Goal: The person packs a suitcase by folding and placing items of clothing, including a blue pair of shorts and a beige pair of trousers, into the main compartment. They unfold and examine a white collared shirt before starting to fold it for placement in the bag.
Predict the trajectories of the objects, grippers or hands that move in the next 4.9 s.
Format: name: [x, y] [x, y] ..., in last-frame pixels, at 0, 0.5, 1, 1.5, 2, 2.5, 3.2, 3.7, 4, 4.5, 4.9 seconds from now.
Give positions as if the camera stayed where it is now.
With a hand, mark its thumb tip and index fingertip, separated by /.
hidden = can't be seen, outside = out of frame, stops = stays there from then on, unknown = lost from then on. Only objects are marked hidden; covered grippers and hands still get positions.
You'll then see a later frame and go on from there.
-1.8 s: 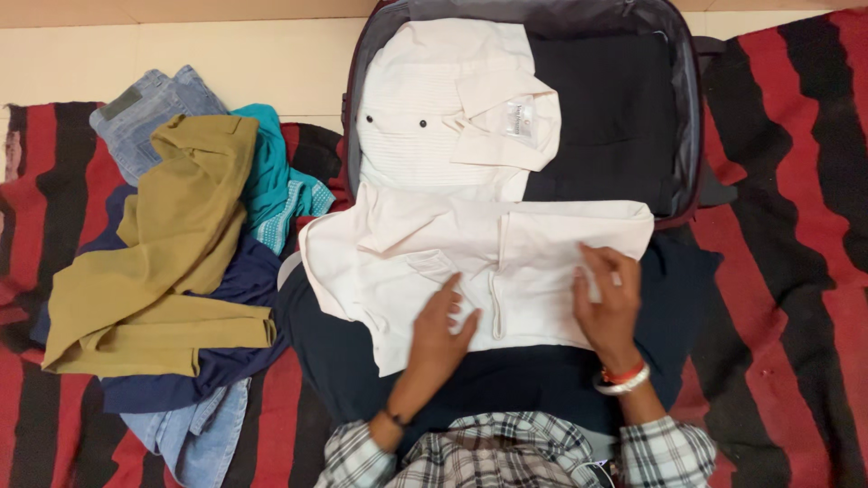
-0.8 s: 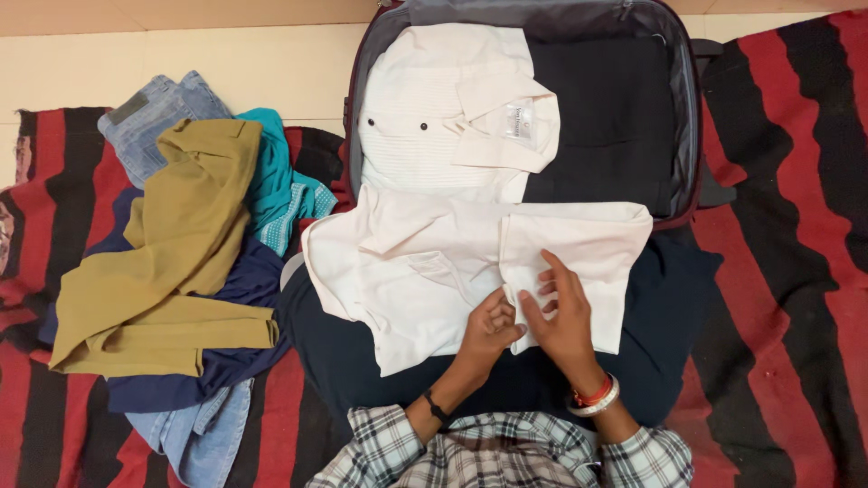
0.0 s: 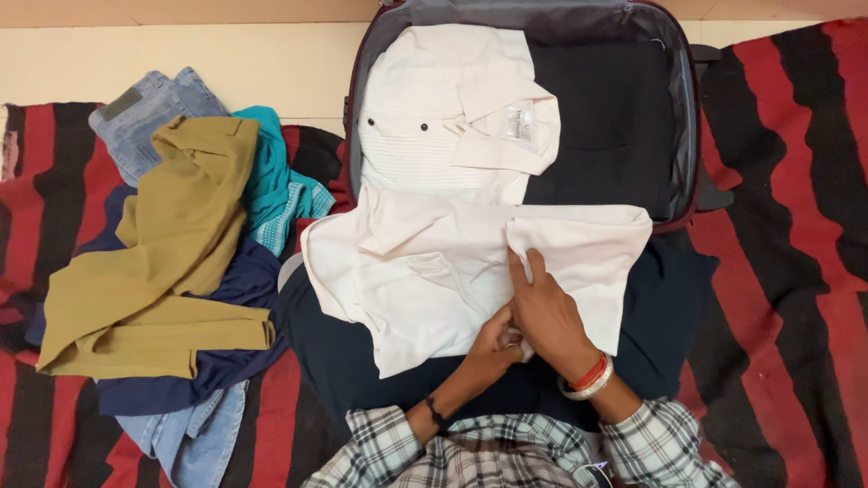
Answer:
white collared T-shirt: [496, 277] [498, 276] [516, 275] [536, 275] [507, 269] stops
left hand: [524, 350]/[535, 305] [321, 272]/[296, 255] [329, 261]/[321, 250] [307, 259]/[299, 235] [287, 265]/[274, 241] [286, 269]/[252, 247] [466, 245]/[463, 208] [473, 290]/[471, 252] [467, 337]/[468, 297] [385, 288]/[377, 261] [379, 281]/[367, 252]
right hand: [523, 307]/[516, 252] [593, 307]/[594, 260] [739, 303]/[754, 257] [790, 299]/[811, 241] [737, 276]/[754, 241] [739, 266]/[754, 243] [568, 241]/[576, 207] [575, 293]/[583, 259] [573, 322]/[565, 288] [672, 305]/[679, 280] [619, 291]/[620, 271]

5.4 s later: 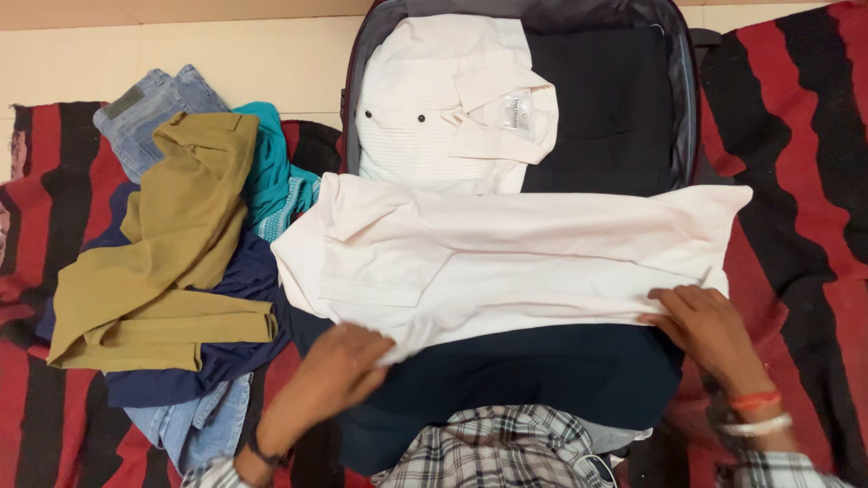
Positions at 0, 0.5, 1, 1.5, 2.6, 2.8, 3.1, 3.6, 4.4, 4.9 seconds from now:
white collared T-shirt: [509, 266] [499, 286] [499, 286] [496, 286] [498, 287] [499, 285] [498, 286] [511, 255] [519, 237] [508, 238]
left hand: [384, 370]/[390, 345] [395, 484]/[420, 459] [395, 346]/[414, 324] [441, 352]/[448, 314] [341, 270]/[352, 250] [321, 233]/[336, 209] [304, 167]/[313, 142] [294, 34]/[292, 25] [346, 19]/[334, 0] [486, 189]/[499, 154]
right hand: [643, 317]/[654, 297] [698, 373]/[680, 349] [597, 344]/[593, 325] [546, 341]/[538, 314] [495, 265]/[493, 217] [501, 242]/[486, 198] [590, 232]/[578, 197] [768, 188]/[766, 177] [740, 99]/[746, 89] [544, 187]/[537, 149]

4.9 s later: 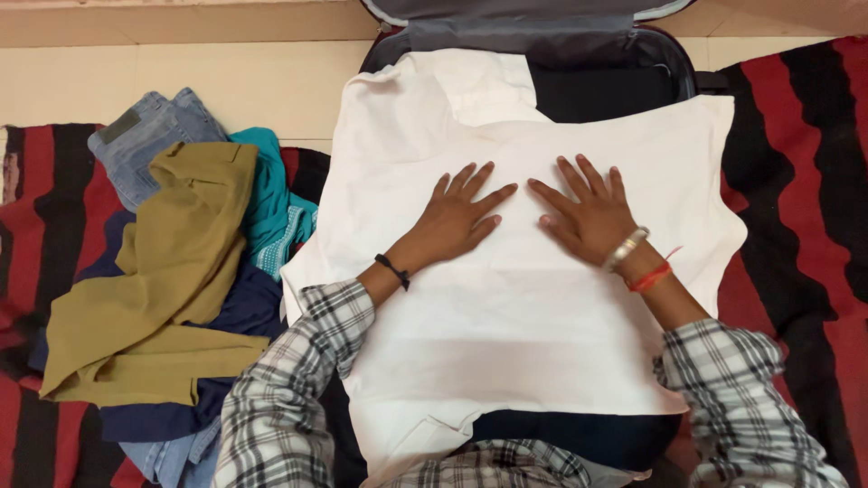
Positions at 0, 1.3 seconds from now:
left hand: [490, 219]/[504, 184] [319, 198]/[352, 173]
right hand: [549, 218]/[541, 179] [370, 450]/[345, 424]

